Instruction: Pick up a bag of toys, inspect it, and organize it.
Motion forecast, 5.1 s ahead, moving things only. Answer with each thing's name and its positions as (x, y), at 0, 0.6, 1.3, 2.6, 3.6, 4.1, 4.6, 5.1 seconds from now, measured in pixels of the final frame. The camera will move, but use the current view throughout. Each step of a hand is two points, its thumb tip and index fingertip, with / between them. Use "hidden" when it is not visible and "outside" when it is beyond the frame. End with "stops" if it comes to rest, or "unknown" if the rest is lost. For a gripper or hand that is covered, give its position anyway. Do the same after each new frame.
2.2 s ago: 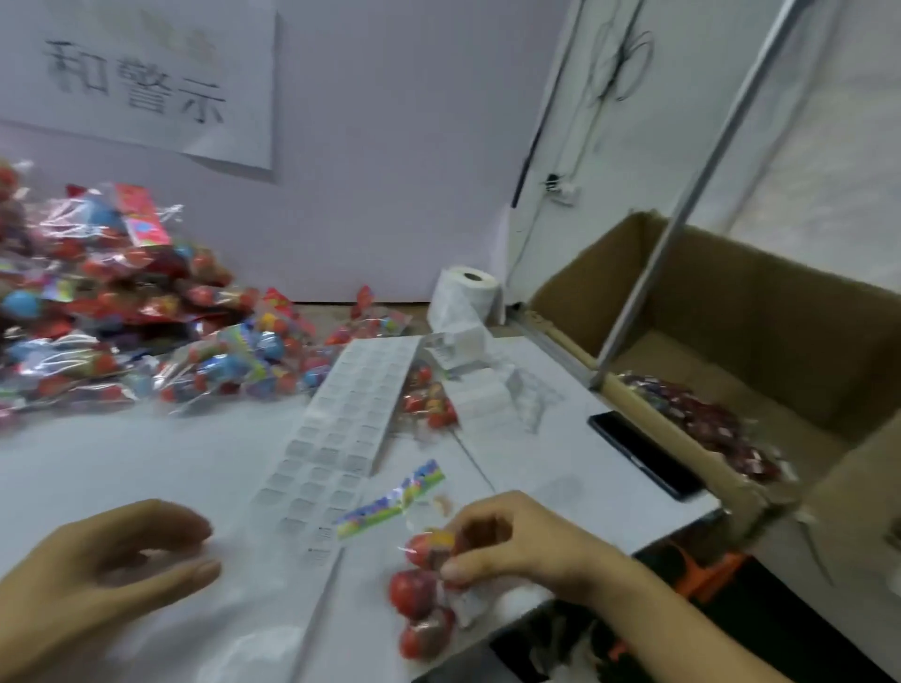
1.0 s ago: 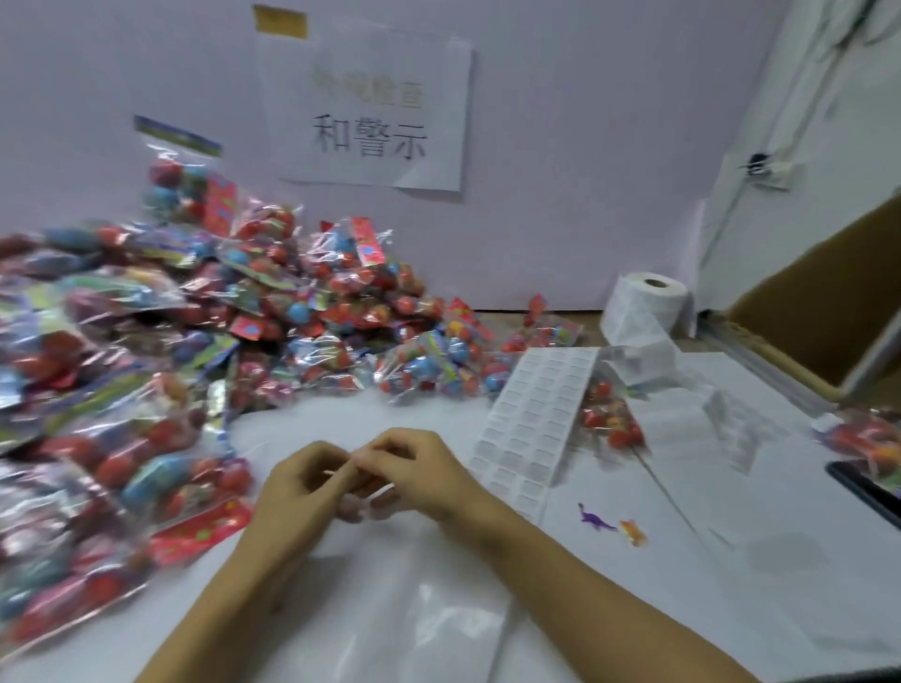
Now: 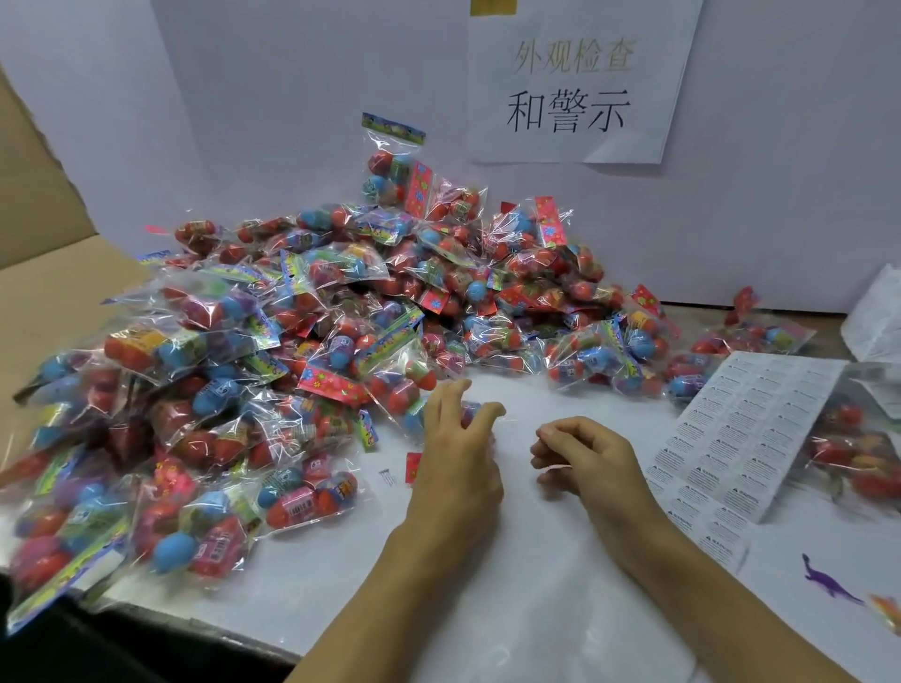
toy egg bag with red header: (448, 444) (536, 409) (522, 418) (533, 441) (528, 445) (530, 431) (542, 434) (549, 454)
left hand: (478, 440)/(498, 408) (520, 424)/(471, 383) (506, 397)/(484, 377) (549, 490)/(535, 428) (536, 451)/(521, 425) (538, 439)/(519, 409) (520, 412)/(533, 414) (529, 407)/(549, 424)
right hand: (540, 431)/(535, 440) (567, 420)/(556, 408) (557, 414)/(544, 429) (548, 418)/(539, 416) (544, 418)/(534, 422) (541, 440)/(531, 442) (546, 438)/(545, 449) (566, 414)/(550, 427)

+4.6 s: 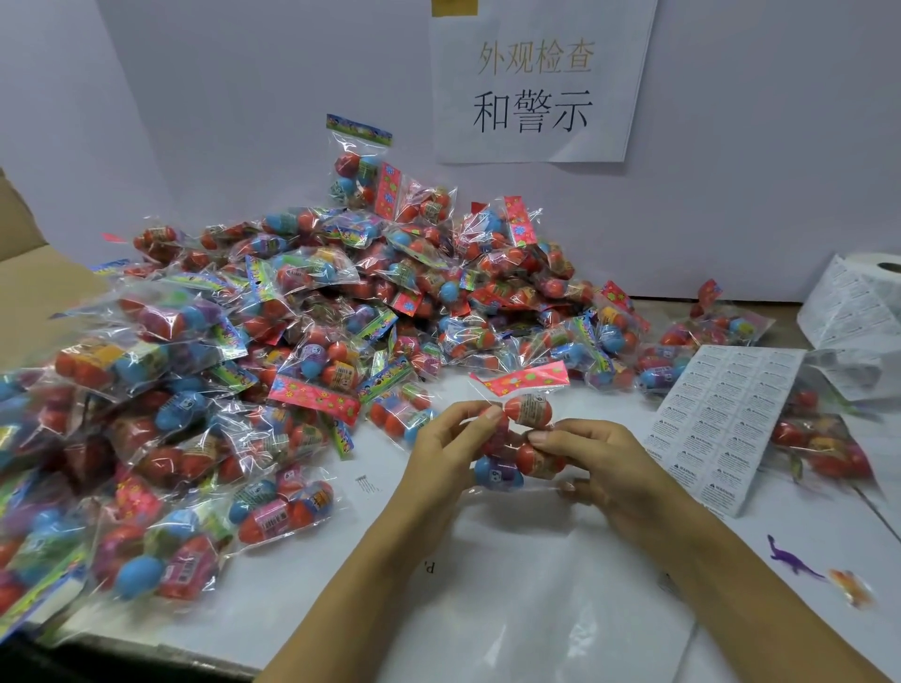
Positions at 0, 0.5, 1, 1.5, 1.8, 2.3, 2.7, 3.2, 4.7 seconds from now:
toy egg bag with red header: (517, 432) (524, 452) (527, 451) (525, 458) (527, 460) (525, 457) (524, 455) (522, 448) (511, 392)
left hand: (495, 411)/(508, 413) (503, 407)/(523, 421) (511, 421)/(517, 422) (508, 430)/(515, 437) (518, 427)/(528, 436) (511, 432)/(521, 440) (489, 403)/(516, 412) (496, 407)/(513, 415) (511, 411)/(513, 404)
right hand: (521, 436)/(520, 447) (538, 411)/(525, 425) (539, 409)/(520, 422) (529, 427)/(520, 438) (533, 421)/(528, 438) (529, 427)/(524, 441) (545, 407)/(528, 420) (547, 404)/(530, 412) (527, 447)/(530, 390)

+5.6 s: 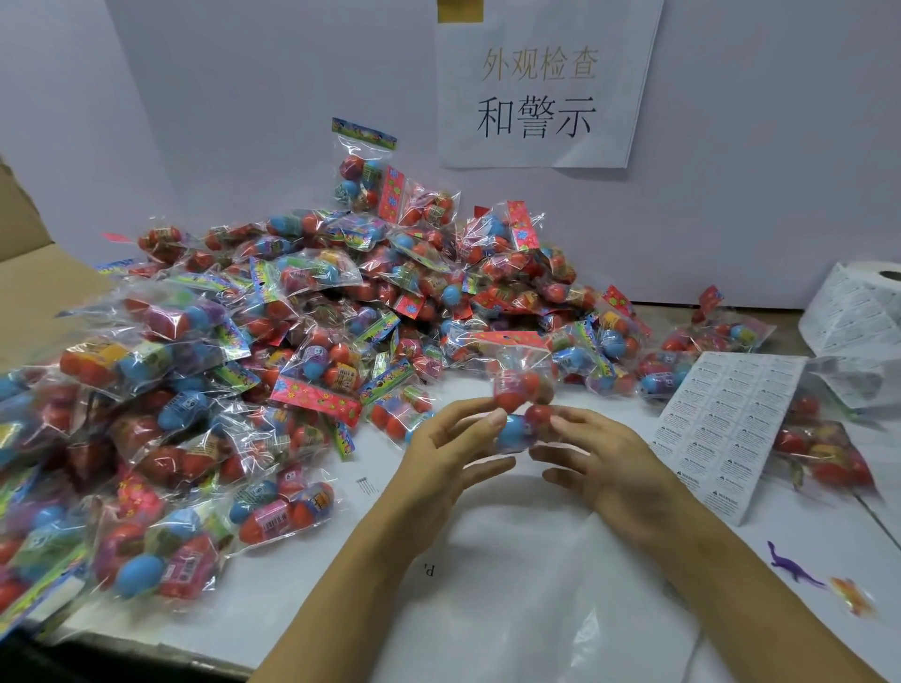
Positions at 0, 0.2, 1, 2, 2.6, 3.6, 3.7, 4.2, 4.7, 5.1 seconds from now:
toy egg bag with red header: (520, 399) (486, 401) (506, 398) (517, 391) (524, 380) (535, 394) (525, 386) stops
left hand: (505, 411)/(510, 403) (487, 405)/(489, 409) (521, 447)/(494, 385) (507, 452)/(516, 417) (495, 440)/(516, 417) (520, 444)/(527, 429) (515, 440)/(518, 422) (510, 441)/(515, 409) (498, 437)/(513, 409) (523, 428)/(495, 380)
right hand: (547, 418)/(530, 414) (538, 432)/(523, 407) (516, 448)/(518, 465) (553, 445)/(521, 446) (568, 428)/(553, 427) (541, 433)/(550, 380) (537, 424)/(548, 387) (545, 443)/(536, 458) (584, 445)/(536, 464) (536, 446)/(522, 459)

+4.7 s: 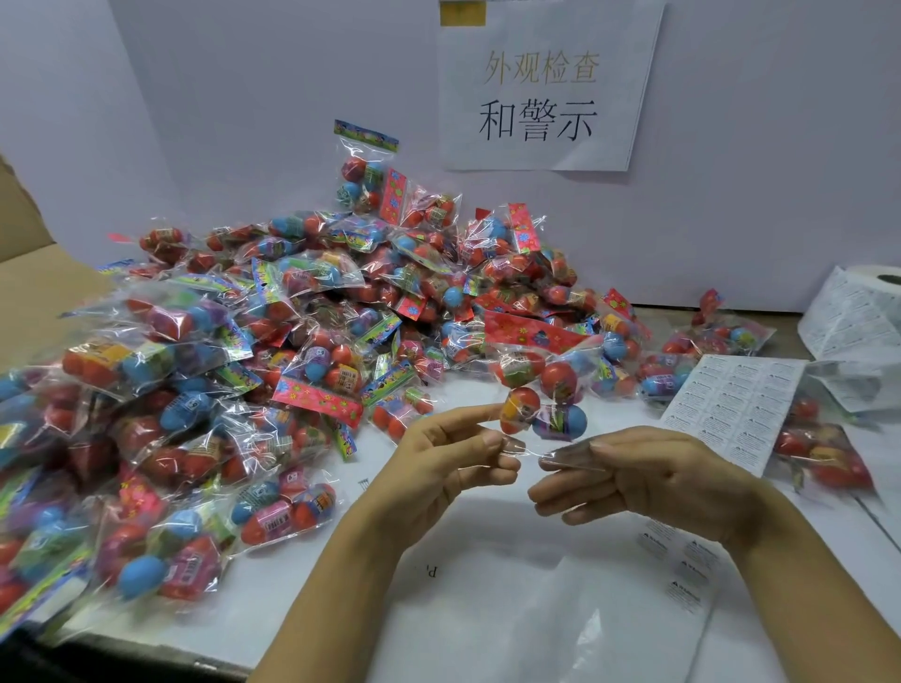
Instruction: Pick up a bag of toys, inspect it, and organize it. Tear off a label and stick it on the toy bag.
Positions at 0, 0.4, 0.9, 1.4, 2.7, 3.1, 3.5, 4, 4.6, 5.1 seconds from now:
toy egg bag with red header: (539, 389) (532, 391) (502, 420) (519, 458) (481, 427) stops
long white strip of labels: (731, 420) (731, 420) (731, 420) hidden (672, 469) (651, 412) (632, 412) (623, 421) (625, 420) (626, 451)
small white label sticker: hidden hidden hidden hidden hidden hidden hidden hidden (565, 481) (635, 411)
left hand: (500, 439)/(515, 411) (526, 430)/(497, 382) (493, 406)/(504, 407) (511, 430)/(520, 425) (567, 515)/(564, 496) (530, 452)/(523, 417) (549, 514)/(514, 399) (543, 503)/(506, 399) (541, 502)/(514, 399) (553, 509)/(554, 457)
right hand: (587, 447)/(538, 466) (538, 447)/(524, 461) (565, 404)/(558, 434) (536, 429)/(537, 445) (638, 374)/(611, 389) (561, 437)/(588, 454) (558, 470)/(590, 474) (541, 508)/(562, 502) (553, 489)/(556, 508) (632, 393)/(627, 422)

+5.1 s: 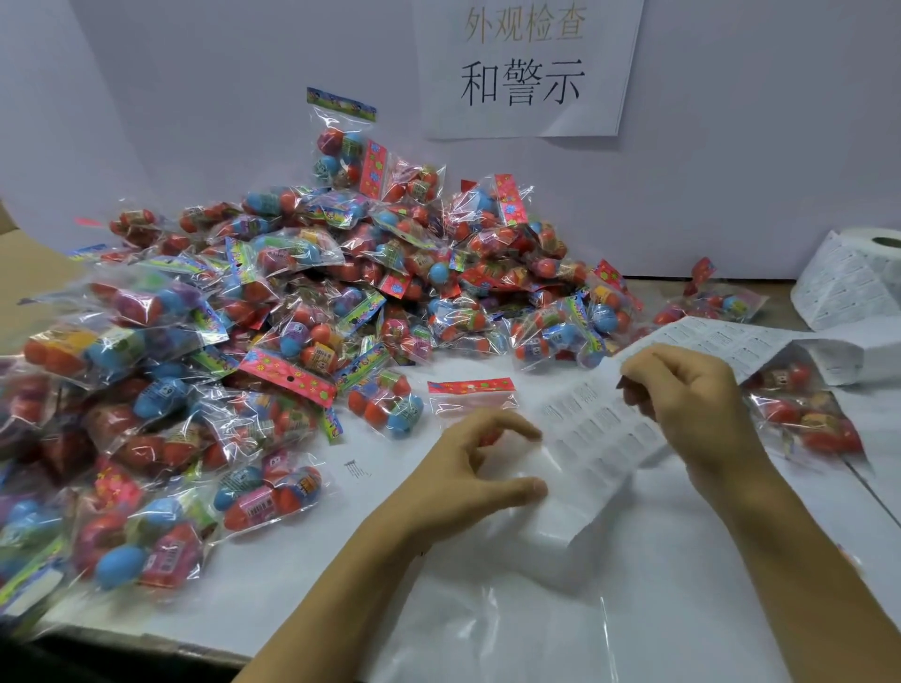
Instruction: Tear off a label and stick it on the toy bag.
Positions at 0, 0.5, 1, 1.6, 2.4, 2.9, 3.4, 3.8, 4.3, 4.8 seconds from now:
toy egg bag with red header: (472, 406) (472, 406) (472, 406) (508, 440) (507, 425) (474, 383) (474, 383) (483, 388) (484, 389) (473, 383)
long white strip of labels: (612, 423) (697, 399) stops
small white label sticker: (624, 383) (539, 417) (524, 418) (606, 332) (627, 308) (581, 338) (515, 418) (517, 428) (521, 430) (514, 419)
left hand: (542, 484)/(543, 432) (522, 406)/(539, 419) (509, 413)/(528, 417) (494, 429)/(485, 404) (509, 403)/(506, 394) (488, 397)/(485, 386) (487, 397)/(487, 384) (492, 406)/(495, 393) (510, 420)/(498, 391) (505, 415)/(488, 382)
right hand: (621, 364)/(616, 394) (544, 415)/(547, 429) (529, 417)/(539, 420) (533, 411)/(595, 326) (528, 405)/(612, 313) (581, 365)/(589, 345) (534, 405)/(527, 418) (523, 410)/(527, 425) (525, 412)/(528, 425) (528, 408)/(528, 409)

